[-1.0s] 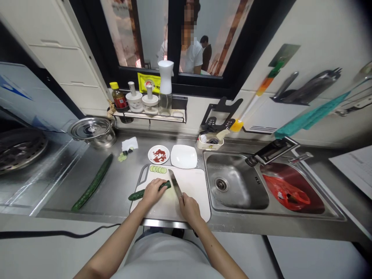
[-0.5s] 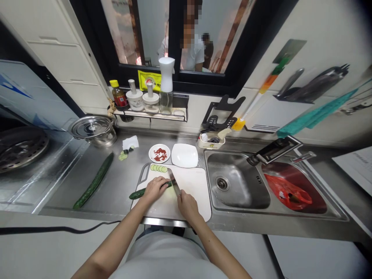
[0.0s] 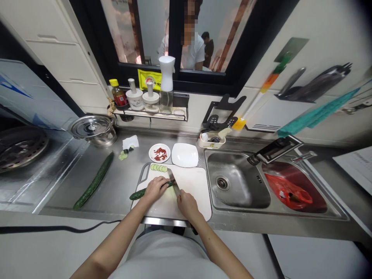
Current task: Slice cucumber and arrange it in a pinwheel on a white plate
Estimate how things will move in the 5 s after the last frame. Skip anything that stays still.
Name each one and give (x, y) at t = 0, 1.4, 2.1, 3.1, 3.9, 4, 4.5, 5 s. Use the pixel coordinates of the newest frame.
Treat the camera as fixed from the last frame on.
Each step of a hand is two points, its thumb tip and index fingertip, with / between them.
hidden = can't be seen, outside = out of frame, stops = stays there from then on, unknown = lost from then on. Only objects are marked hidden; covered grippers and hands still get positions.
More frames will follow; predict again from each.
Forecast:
kitchen knife with black handle: (176, 188) (178, 195) (177, 194) (177, 195) (176, 195) (177, 197) (176, 194) (175, 193)
right hand: (182, 195)/(180, 195) (185, 206)/(182, 206) (184, 204)/(180, 203) (184, 205)/(181, 204) (183, 205)/(180, 204) (183, 206)/(180, 205) (182, 204)/(180, 203) (181, 202)/(179, 202)

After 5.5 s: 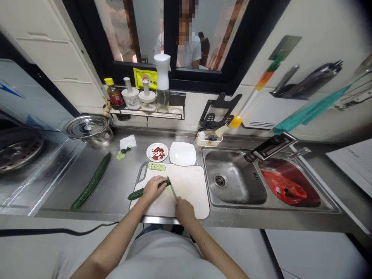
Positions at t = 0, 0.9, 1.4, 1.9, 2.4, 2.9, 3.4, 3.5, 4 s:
kitchen knife with black handle: (174, 194) (175, 195) (174, 190) (174, 193) (178, 198) (189, 193) (188, 189) (188, 189) (187, 193)
right hand: (180, 204)/(178, 203) (181, 206)/(179, 205) (180, 198)/(177, 197) (181, 202)/(178, 200) (185, 211)/(182, 208) (195, 199)/(193, 198) (197, 199)/(196, 187) (196, 199)/(195, 188) (197, 202)/(194, 190)

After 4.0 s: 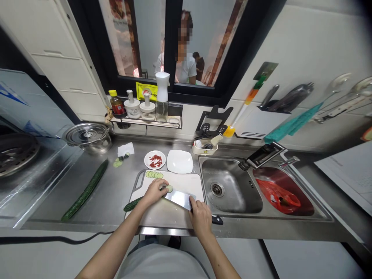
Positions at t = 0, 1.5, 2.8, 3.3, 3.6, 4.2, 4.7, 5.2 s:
kitchen knife with black handle: (184, 201) (187, 198) (174, 190) (170, 190) (170, 191) (172, 199) (173, 203) (172, 200)
thin cucumber slice: (169, 188) (163, 176) stops
left hand: (168, 188)/(168, 186) (160, 176)/(161, 175) (162, 191)/(164, 189) stops
right hand: (193, 210)/(191, 197) (196, 206)/(194, 200) (177, 196)/(176, 198) (175, 198)/(174, 200) (174, 199)/(174, 200) (178, 209)/(176, 209) (180, 214)/(178, 214) (179, 211)/(176, 210)

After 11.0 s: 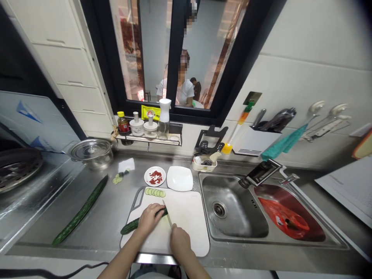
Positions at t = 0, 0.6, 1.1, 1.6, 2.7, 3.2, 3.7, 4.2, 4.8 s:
kitchen knife with black handle: (170, 220) (171, 222) (174, 230) (182, 227) (183, 226) (191, 226) (190, 226) (189, 226) (186, 214)
thin cucumber slice: hidden hidden hidden hidden (164, 211) (163, 197) (165, 194) stops
left hand: (163, 210)/(165, 208) (163, 210)/(165, 208) (163, 210)/(165, 208) (161, 206)/(162, 200) (162, 205)/(164, 204) (159, 194)/(161, 191) (160, 193)/(162, 191) (162, 196)/(162, 194) (157, 197)/(158, 193)
right hand: (177, 233)/(173, 229) (179, 234)/(174, 232) (184, 247)/(179, 242) (192, 239)/(187, 237) (196, 234)/(190, 222) (202, 236)/(197, 226) (201, 236)/(196, 227) (199, 235)/(194, 227) (194, 221)/(191, 221)

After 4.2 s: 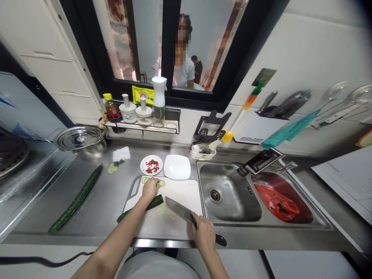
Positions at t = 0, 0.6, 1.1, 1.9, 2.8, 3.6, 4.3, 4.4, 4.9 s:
kitchen knife with black handle: (185, 213) (183, 203) (172, 197) (166, 200) (170, 211) (167, 206) (166, 205) (166, 205) (167, 210)
left hand: (159, 185)/(160, 183) (154, 185)/(155, 182) (159, 196)/(160, 195) stops
right hand: (195, 222)/(191, 214) (191, 210)/(188, 209) (176, 205)/(174, 206) (171, 208)/(169, 209) (177, 223)/(174, 221) (174, 216)/(171, 215) (173, 214)/(170, 213) (172, 214)/(169, 213) (174, 220)/(171, 218)

